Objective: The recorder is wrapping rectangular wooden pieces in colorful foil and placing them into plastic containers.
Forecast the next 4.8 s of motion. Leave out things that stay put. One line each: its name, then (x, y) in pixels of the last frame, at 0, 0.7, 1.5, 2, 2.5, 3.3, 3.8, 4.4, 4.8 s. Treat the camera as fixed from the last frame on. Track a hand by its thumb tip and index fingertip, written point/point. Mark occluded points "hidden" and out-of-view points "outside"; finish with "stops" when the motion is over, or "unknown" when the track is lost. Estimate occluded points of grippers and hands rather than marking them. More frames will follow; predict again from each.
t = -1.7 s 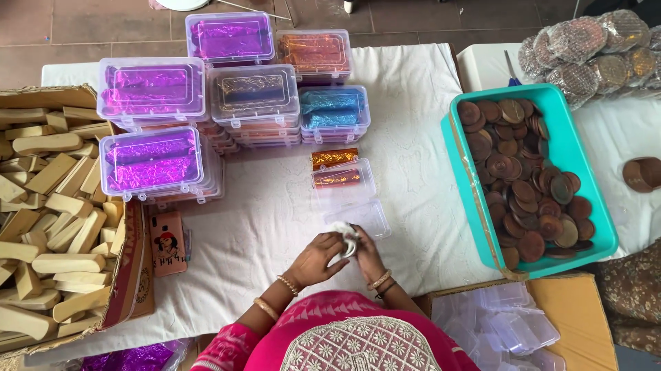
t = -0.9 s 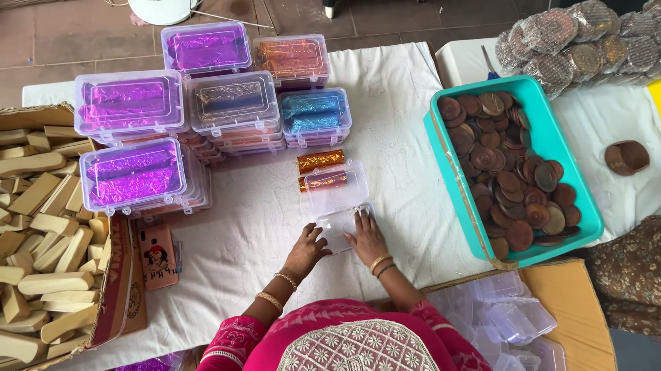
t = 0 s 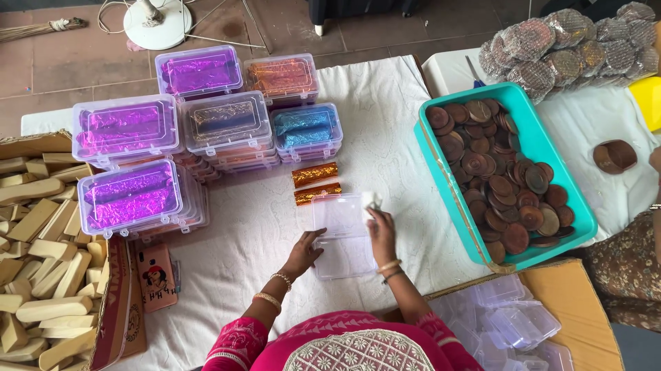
white wiping cloth: (370, 203) (339, 215) (369, 238) (390, 253) (317, 264) (185, 253) stops
clear plastic hinged box: (343, 236) (343, 239) (340, 268) (348, 244) (340, 237) (340, 238) (338, 236) (351, 231) (351, 231)
left hand: (322, 251)/(326, 230) (325, 254)/(327, 233) (313, 263)/(328, 253) (320, 252)/(330, 235) (313, 273)/(312, 260) (238, 249)/(239, 238) (291, 206)/(296, 192) (308, 199)/(307, 189) (311, 199)/(310, 188)
right hand: (371, 221)/(368, 212) (344, 233)/(334, 225) (354, 241)/(342, 243) (398, 240)/(395, 241) (331, 267)/(328, 261) (337, 284)/(333, 280) (337, 280)/(339, 278) (373, 208)/(371, 205) (339, 190)/(339, 176)

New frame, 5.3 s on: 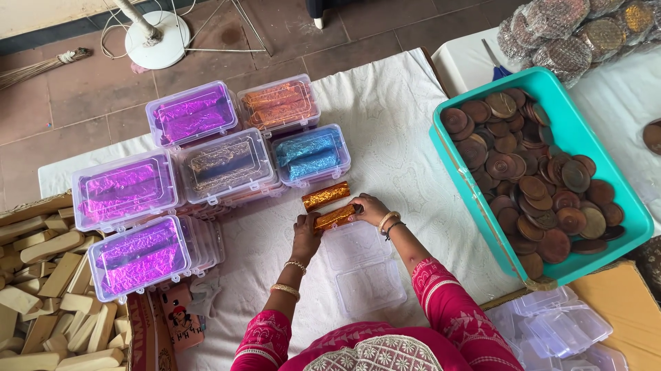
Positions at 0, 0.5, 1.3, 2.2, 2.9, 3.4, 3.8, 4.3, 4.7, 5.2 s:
orange foil-wrapped piece: (335, 217) (328, 215) (370, 291) stops
left hand: (323, 232)/(318, 213) (319, 230)/(314, 215) (357, 303)/(358, 281) (359, 302)/(355, 287) (355, 303)/(355, 289) (354, 295)/(350, 281) (312, 236)/(304, 214) (320, 212)/(314, 186) (318, 212)/(316, 195) (316, 221)/(318, 201)
right hand: (349, 220)/(350, 204) (343, 217)/(344, 200) (389, 296)/(390, 282) (387, 305)/(387, 281) (386, 306)/(382, 284) (386, 304)/(386, 279) (383, 249)/(383, 240) (343, 201)/(340, 177) (340, 204)/(340, 181) (342, 210)/(339, 190)

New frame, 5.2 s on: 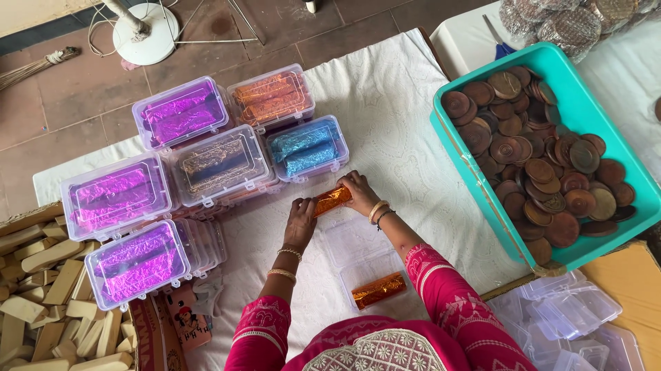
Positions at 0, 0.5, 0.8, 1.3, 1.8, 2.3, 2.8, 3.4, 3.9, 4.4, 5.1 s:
orange foil-wrapped piece: (332, 200) (331, 206) (328, 207) (326, 208) (327, 210) (326, 212) (332, 213) (332, 212) (335, 210) (332, 208) (346, 225)
left hand: (315, 218)/(316, 197) (310, 224)/(318, 204) (318, 226)/(310, 199) (320, 222)/(311, 197) (319, 220)/(308, 198) (316, 215)/(308, 203) (313, 213)/(318, 208) (323, 227)/(325, 207) (324, 229)/(326, 206) (322, 224)/(311, 204) (321, 236)/(318, 237)
right hand: (342, 205)/(338, 184) (337, 215)/(333, 191) (339, 216)/(334, 191) (338, 213)/(333, 194) (331, 205)/(337, 196) (330, 197)/(335, 192) (336, 195)/(336, 188) (336, 194)/(336, 190) (353, 182)/(348, 178) (343, 217)/(336, 193) (358, 223)/(364, 211)

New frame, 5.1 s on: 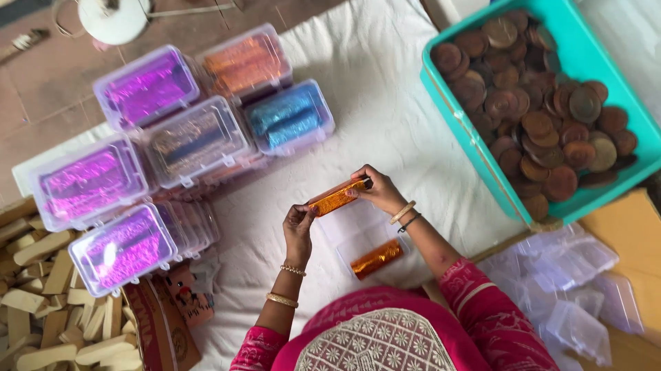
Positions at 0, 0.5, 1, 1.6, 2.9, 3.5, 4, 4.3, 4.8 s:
clear plastic hinged box: (362, 235) (362, 235) (362, 235) (358, 227) (341, 196) (334, 190) (341, 211) (343, 212) (346, 214)
orange foil-wrapped piece: (376, 259) (376, 259) (376, 259) (376, 259) (353, 226) (343, 221) (345, 224) stops
orange foil-wrapped piece: (338, 197) (365, 238) (366, 243) (363, 242) (346, 206) stops
left hand: (313, 210)/(311, 212) (339, 245)/(340, 250) (347, 251)/(347, 253) (349, 251)/(347, 253) (328, 220)/(313, 209) (308, 197)/(288, 184) (294, 211)/(308, 208) (327, 239)/(324, 230) (332, 258)/(328, 233)
right hand: (349, 194)/(355, 181) (379, 240)/(385, 226) (374, 237)/(386, 228) (373, 233)/(385, 225) (374, 206)/(379, 203) (359, 215)/(361, 209) (387, 208)/(381, 203) (385, 208)/(378, 202) (370, 229)/(379, 204)

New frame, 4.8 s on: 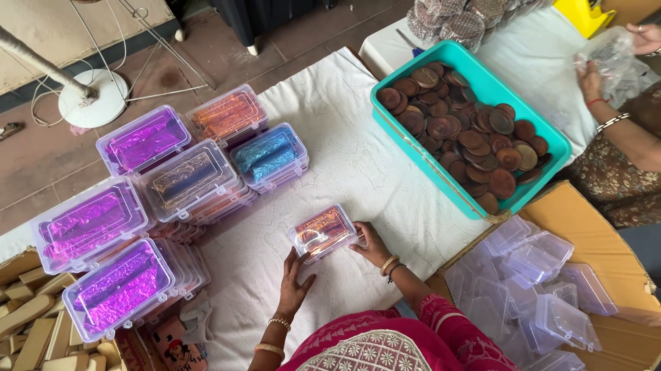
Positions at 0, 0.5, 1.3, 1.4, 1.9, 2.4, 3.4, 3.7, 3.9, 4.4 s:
clear plastic hinged box: (323, 233) (323, 236) (321, 236) (320, 236) (296, 244) (246, 243) (227, 236) stops
orange foil-wrapped piece: (327, 241) (327, 244) (324, 243) (324, 242) (299, 252) (248, 252) (232, 244) stops
orange foil-wrapped piece: (319, 225) (319, 226) (317, 226) (316, 225) (292, 235) (240, 236) (222, 228) stops
left hand: (316, 277)/(309, 253) (311, 277)/(295, 252) (306, 283)/(292, 256) (306, 283)/(293, 256) (282, 288)/(266, 266) (235, 285)/(215, 272) (264, 314)/(242, 293) (275, 340)/(262, 317) (277, 337)/(264, 317) (214, 321)/(204, 309)
right hand: (348, 246)/(353, 222) (347, 246)/(352, 228) (342, 248)/(349, 229) (341, 248)/(347, 229) (318, 259)/(324, 241) (267, 259)/(272, 241) (291, 278)/(284, 261) (335, 285)/(327, 270) (339, 285)/(332, 269) (340, 281)/(335, 266)

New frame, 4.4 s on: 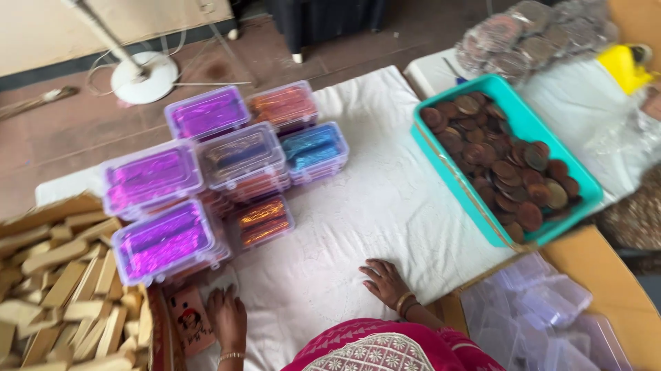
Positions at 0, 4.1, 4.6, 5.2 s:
white wiping cloth: (221, 285) hidden hidden (357, 266)
left hand: (239, 300)/(232, 287) (128, 238)/(109, 216) (133, 250)/(106, 232) (127, 293)/(103, 292)

